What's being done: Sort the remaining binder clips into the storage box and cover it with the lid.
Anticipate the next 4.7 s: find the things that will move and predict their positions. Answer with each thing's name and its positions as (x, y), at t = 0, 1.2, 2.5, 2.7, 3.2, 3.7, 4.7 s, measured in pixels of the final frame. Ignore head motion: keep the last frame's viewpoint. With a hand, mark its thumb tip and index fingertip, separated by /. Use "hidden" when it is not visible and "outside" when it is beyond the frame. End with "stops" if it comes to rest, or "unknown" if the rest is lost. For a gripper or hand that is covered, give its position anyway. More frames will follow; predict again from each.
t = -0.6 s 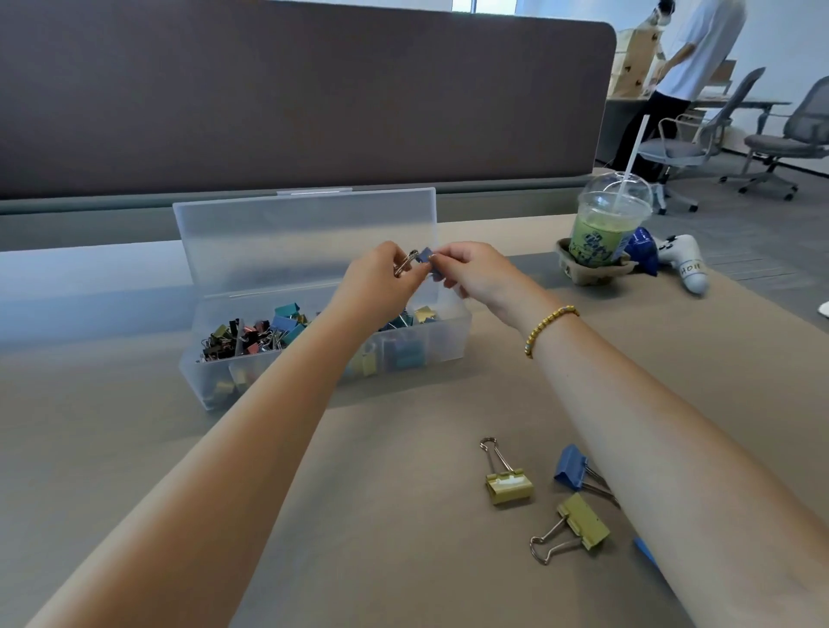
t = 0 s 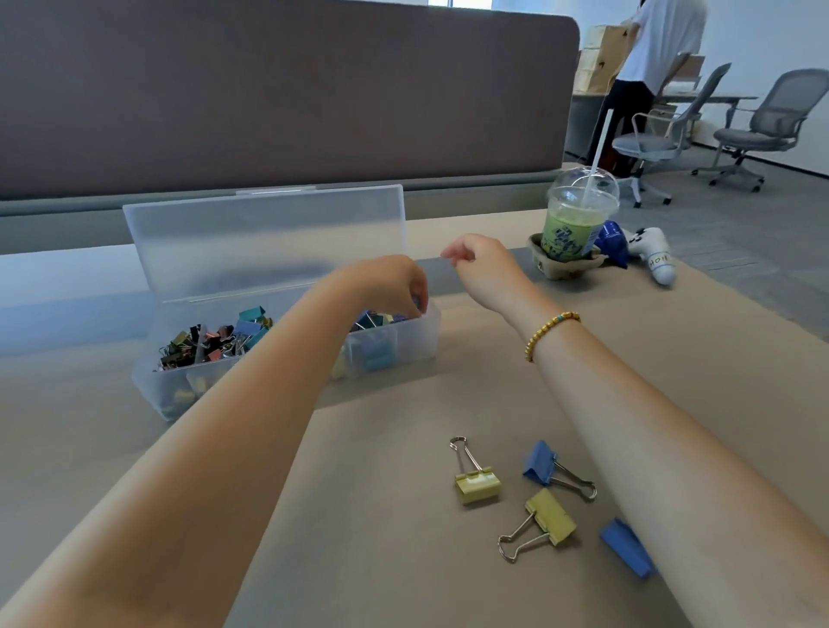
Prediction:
yellow binder clip: (477, 483) (451, 428) hidden hidden (401, 306) stops
yellow binder clip: (548, 517) (501, 430) hidden hidden (463, 271) (402, 273) (395, 288)
blue binder clip: (543, 464) (519, 420) (500, 415) (501, 417) (428, 358) (364, 307) hidden
left hand: (417, 309)/(421, 309) (476, 448)/(463, 420) (410, 304)/(381, 304) (416, 290)/(387, 305) (363, 288)/(352, 305) (355, 299)/(365, 306) (376, 295)/(389, 301)
right hand: (463, 258)/(440, 252) (491, 449)/(476, 408) (479, 430)/(501, 398) (480, 419)/(508, 406) (430, 258)/(444, 272) (414, 276)/(385, 259) (545, 507)/(521, 447)

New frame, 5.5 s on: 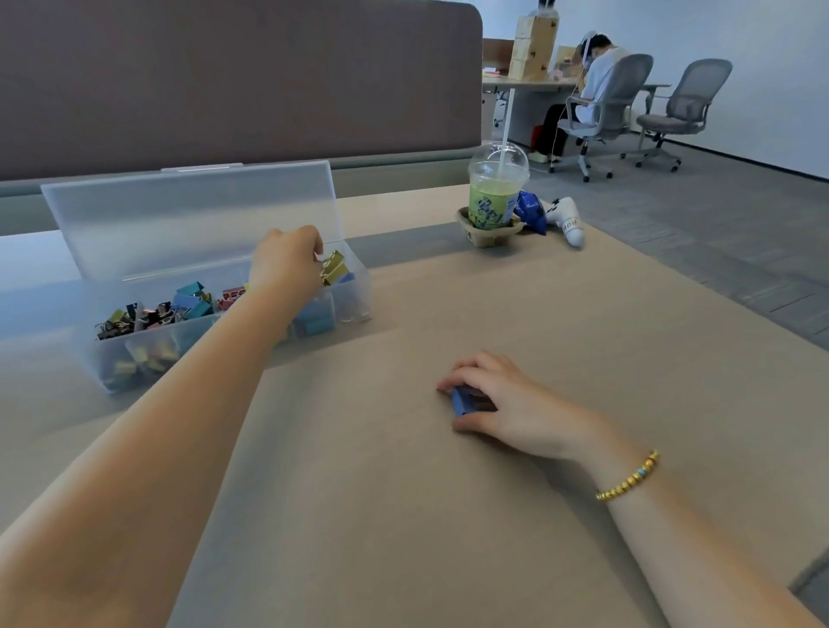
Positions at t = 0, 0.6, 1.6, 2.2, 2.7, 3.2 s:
blue binder clip: (464, 401) (369, 241) (309, 293) (309, 293) (309, 293) hidden
clear plastic storage box lid: (196, 219) (196, 219) (196, 219) (189, 229) (191, 282) (195, 322)
left hand: (314, 256)/(317, 247) (294, 236)/(303, 243) (143, 223)/(159, 213) outside/(58, 252) (51, 300)/(73, 295) (85, 328)/(97, 306)
right hand: (446, 419)/(431, 380) (369, 244)/(359, 221) (353, 241)/(338, 222) (328, 220)/(295, 232) (330, 259)/(308, 253) (268, 292)/(276, 270)

